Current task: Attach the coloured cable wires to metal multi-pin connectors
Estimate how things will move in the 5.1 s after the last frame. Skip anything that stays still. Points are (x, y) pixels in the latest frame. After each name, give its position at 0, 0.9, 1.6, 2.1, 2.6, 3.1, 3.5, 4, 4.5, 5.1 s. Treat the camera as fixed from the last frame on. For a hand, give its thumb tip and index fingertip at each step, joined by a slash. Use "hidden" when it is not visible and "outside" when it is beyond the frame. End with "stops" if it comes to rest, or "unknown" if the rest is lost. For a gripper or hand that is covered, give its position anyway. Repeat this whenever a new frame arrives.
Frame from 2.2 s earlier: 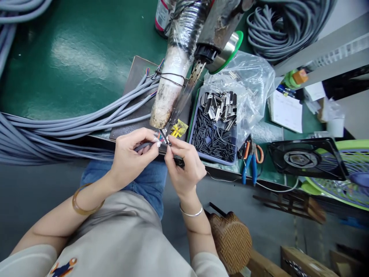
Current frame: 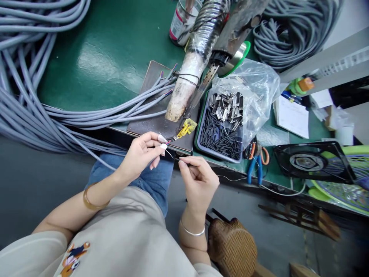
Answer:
grey cable with coloured wire ends: (149, 146) (149, 146) (151, 150) (157, 163) (157, 163) (158, 160) (159, 161) (157, 147) (157, 147) (157, 143)
metal multi-pin connector: (175, 138) (176, 138) (177, 142) (177, 158) (180, 150) (185, 151) (186, 152) (175, 137) (177, 136) (175, 132)
thin solder wire: (229, 179) (229, 177) (225, 176) (234, 176) (231, 176) (242, 172) (245, 176) (229, 171) (231, 168) (227, 166)
small black sleeve: (176, 159) (178, 158) (171, 155) (175, 156) (179, 157) (184, 159) (181, 158) hidden hidden hidden
left hand: (172, 147)/(164, 143) (172, 146)/(164, 143) (171, 149)/(166, 146) (164, 167)/(177, 168) (171, 161)/(173, 165) (173, 157)/(175, 161) (172, 157)/(175, 162) (174, 145)/(168, 147) (173, 143)/(170, 146) (171, 141)/(169, 143)
right hand: (183, 162)/(179, 161) (183, 159)/(180, 161) (176, 159)/(174, 159) (183, 156)/(184, 146) (182, 155)/(178, 144) (193, 162)/(190, 160) (193, 156)/(192, 154) (180, 150)/(181, 153) (180, 152)/(181, 152) (179, 144)/(179, 147)

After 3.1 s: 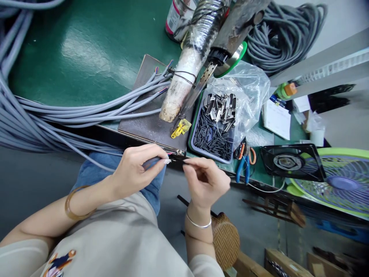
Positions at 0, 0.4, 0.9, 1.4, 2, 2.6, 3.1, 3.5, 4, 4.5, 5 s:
grey cable with coloured wire ends: (151, 162) (152, 163) (150, 149) (150, 148) (150, 144) (152, 138) stops
metal multi-pin connector: (179, 153) (180, 153) (169, 138) (172, 137) (169, 132) (173, 130) stops
thin solder wire: (235, 176) (238, 180) (222, 174) (224, 171) (220, 169) (222, 165) (223, 163) stops
left hand: (167, 159)/(169, 163) (166, 159)/(169, 164) (168, 147)/(161, 148) (167, 144)/(164, 147) (165, 142)/(162, 144) (167, 135)/(165, 137) (168, 132)/(165, 136) (168, 133)/(165, 136) (168, 133)/(166, 135) (167, 138)/(165, 141) (168, 135)/(166, 137)
right hand: (187, 164)/(184, 162) (187, 157)/(186, 156) (174, 151)/(174, 155) (174, 153)/(175, 154) (173, 145)/(173, 148) (175, 141)/(177, 144) (176, 138)/(177, 141) (175, 138)/(175, 140) (174, 136)/(176, 135) unknown

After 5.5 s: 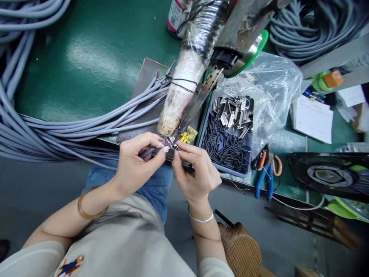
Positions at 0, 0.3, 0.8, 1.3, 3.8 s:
grey cable with coloured wire ends: (148, 152) (148, 153) (148, 153) (150, 157) (142, 188)
metal multi-pin connector: (172, 143) (171, 143) (171, 143) (171, 145) (164, 181)
thin solder wire: (234, 185) (233, 186) (234, 187) hidden (336, 240)
left hand: (166, 148)/(163, 152) (165, 149)/(161, 152) (165, 148)/(163, 153) (165, 153)/(163, 157) (153, 188)/(154, 190)

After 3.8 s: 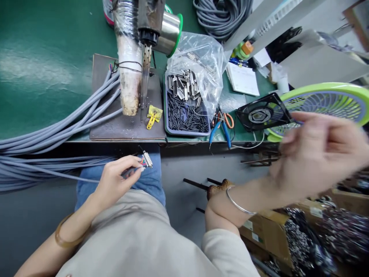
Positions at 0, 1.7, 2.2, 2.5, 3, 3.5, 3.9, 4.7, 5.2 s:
grey cable with coloured wire ends: (129, 172) (110, 170) hidden hidden hidden hidden hidden hidden hidden
grey cable with coloured wire ends: hidden hidden (49, 105) (30, 196) (147, 173) (126, 150) (126, 151) (128, 151) (74, 143)
thin solder wire: (257, 148) hidden (169, 156) (163, 149) (169, 154) (187, 138) (186, 137) (157, 150) (169, 150)
left hand: (139, 168)/(141, 170) (130, 169)/(133, 168) (59, 105)/(61, 104) (8, 176)/(51, 154) (158, 172)/(159, 170) (138, 148)/(141, 147) (141, 147)/(140, 148) (139, 147)/(140, 142) (73, 129)/(87, 140)

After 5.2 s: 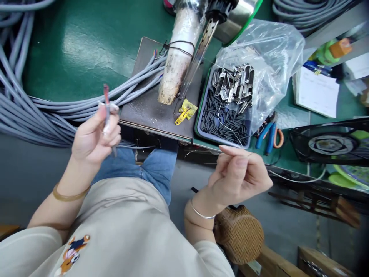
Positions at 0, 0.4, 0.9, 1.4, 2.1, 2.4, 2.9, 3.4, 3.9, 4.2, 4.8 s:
grey cable with coloured wire ends: (108, 117) (114, 127) (146, 137) (146, 133) (148, 136) (149, 137) (150, 140) (147, 137) (148, 139) (149, 140) (149, 146)
thin solder wire: (199, 152) (184, 155) (218, 145) (219, 141) (221, 141) (221, 143) (222, 143) (215, 142) (217, 142) (217, 142) (220, 143)
left hand: (110, 104)/(119, 117) (120, 118)/(114, 114) (158, 141)/(157, 137) (157, 131)/(155, 136) (162, 134)/(158, 137) (166, 138)/(159, 139) (166, 141)/(161, 141) (160, 134)/(157, 140) (160, 138)/(158, 142) (161, 140)/(159, 144) (164, 146)/(160, 148)
right hand: (239, 152)/(222, 146) (194, 136)/(182, 134) (162, 136)/(161, 137) (167, 133)/(166, 139) (166, 134)/(165, 134) (165, 134)/(166, 136) (164, 135)/(167, 138) (164, 135)/(165, 138) (166, 135)/(165, 135) (166, 137)/(165, 137) (169, 140)/(166, 142)

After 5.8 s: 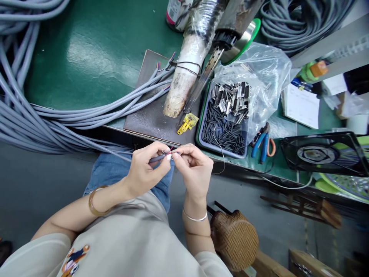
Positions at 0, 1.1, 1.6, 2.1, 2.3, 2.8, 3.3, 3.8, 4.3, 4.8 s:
grey cable with coloured wire ends: (157, 158) (157, 161) (155, 159) (157, 166) (160, 215) (131, 142) (134, 145) (138, 147) (147, 150) (152, 143)
metal multi-pin connector: hidden hidden hidden hidden hidden (223, 105) (228, 111) (242, 120) (230, 137) (183, 144)
thin solder wire: (223, 156) (225, 157) (188, 163) (207, 203) (220, 173) (218, 141) (218, 126) (221, 128) (217, 127) (222, 142)
left hand: (169, 156)/(169, 158) (171, 163)/(168, 165) (170, 158)/(166, 162) (175, 171)/(176, 179) (172, 218)/(174, 237) (147, 137)/(140, 140) (151, 144)/(146, 147) (155, 146)/(149, 149) (164, 149)/(157, 150) (169, 145)/(166, 147)
right hand: (172, 152)/(170, 154) (183, 153)/(172, 151) (210, 157)/(212, 152) (253, 185)/(268, 191) (229, 137)/(233, 144) (231, 107)/(228, 108) (229, 110)/(231, 110) (246, 117)/(251, 117) (237, 127)/(246, 131) (187, 150)/(183, 151)

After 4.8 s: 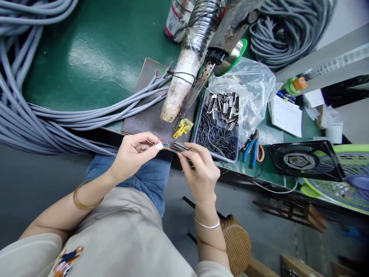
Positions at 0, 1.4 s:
grey cable with coloured wire ends: (149, 145) (158, 135)
metal multi-pin connector: (178, 147) (178, 134)
thin solder wire: (214, 146) (224, 153)
left hand: (165, 148)/(161, 150) (172, 137)/(169, 140)
right hand: (181, 153)/(178, 154) (183, 142)/(184, 146)

